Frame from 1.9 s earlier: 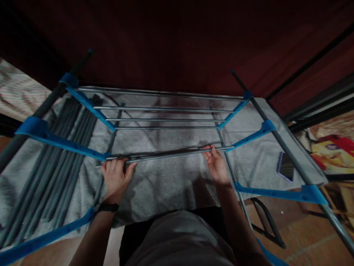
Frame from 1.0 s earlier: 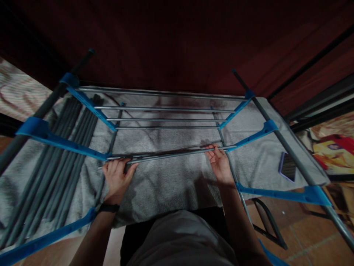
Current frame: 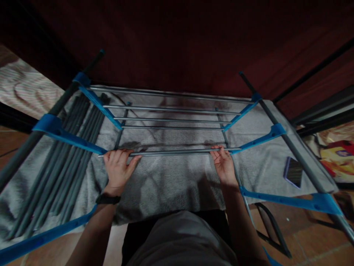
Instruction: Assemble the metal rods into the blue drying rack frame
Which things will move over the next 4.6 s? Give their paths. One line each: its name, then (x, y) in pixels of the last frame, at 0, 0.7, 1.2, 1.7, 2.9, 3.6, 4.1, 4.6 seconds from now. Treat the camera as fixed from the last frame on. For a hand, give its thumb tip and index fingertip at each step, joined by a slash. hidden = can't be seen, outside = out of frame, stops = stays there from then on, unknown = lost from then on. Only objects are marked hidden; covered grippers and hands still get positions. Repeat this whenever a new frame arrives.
left hand: (139, 157)/(133, 155) (140, 157)/(136, 153) (140, 158)/(135, 152) (80, 147)/(99, 149) (93, 143)/(98, 149) (93, 145)/(99, 149) (94, 146)/(103, 147) (95, 146)/(105, 147)
right hand: (220, 147)/(220, 148) (204, 156)/(202, 158) (194, 156)/(186, 149) (195, 157)/(186, 149) (104, 158)/(104, 158) (101, 156)/(103, 153) (101, 156)/(104, 155) (109, 155)/(105, 153)

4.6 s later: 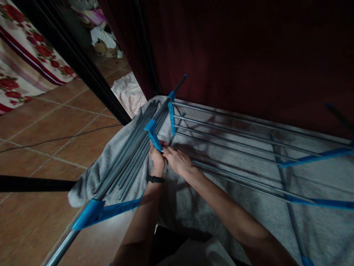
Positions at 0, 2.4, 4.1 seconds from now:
right hand: (166, 154)/(162, 151) (180, 160)/(174, 155) (184, 168)/(177, 160)

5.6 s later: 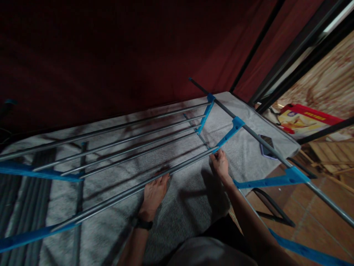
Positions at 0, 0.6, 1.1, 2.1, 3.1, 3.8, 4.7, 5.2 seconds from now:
gray metal rod: (160, 176) (161, 176) (161, 176) (161, 176) (164, 174) (163, 173) (161, 169) (159, 166)
left hand: (166, 179)/(169, 173) (166, 179)/(169, 173) (166, 179)/(169, 173) (167, 178)/(168, 174) (149, 189)/(146, 192) (148, 189)/(149, 189) stops

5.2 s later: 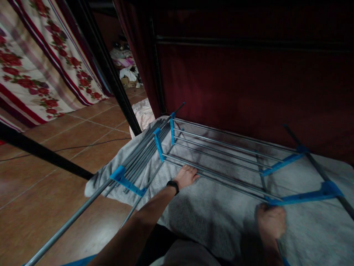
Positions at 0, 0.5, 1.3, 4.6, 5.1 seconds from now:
left hand: (200, 176)/(196, 176) (200, 177)/(196, 176) (156, 167)/(154, 159) unknown

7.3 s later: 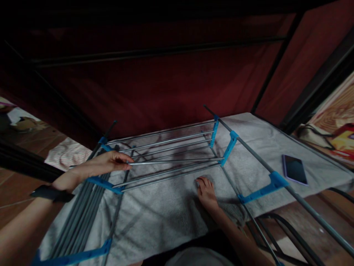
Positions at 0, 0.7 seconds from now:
gray metal rod: (158, 162) (167, 170)
left hand: (131, 166)/(130, 161) (152, 174)/(153, 171)

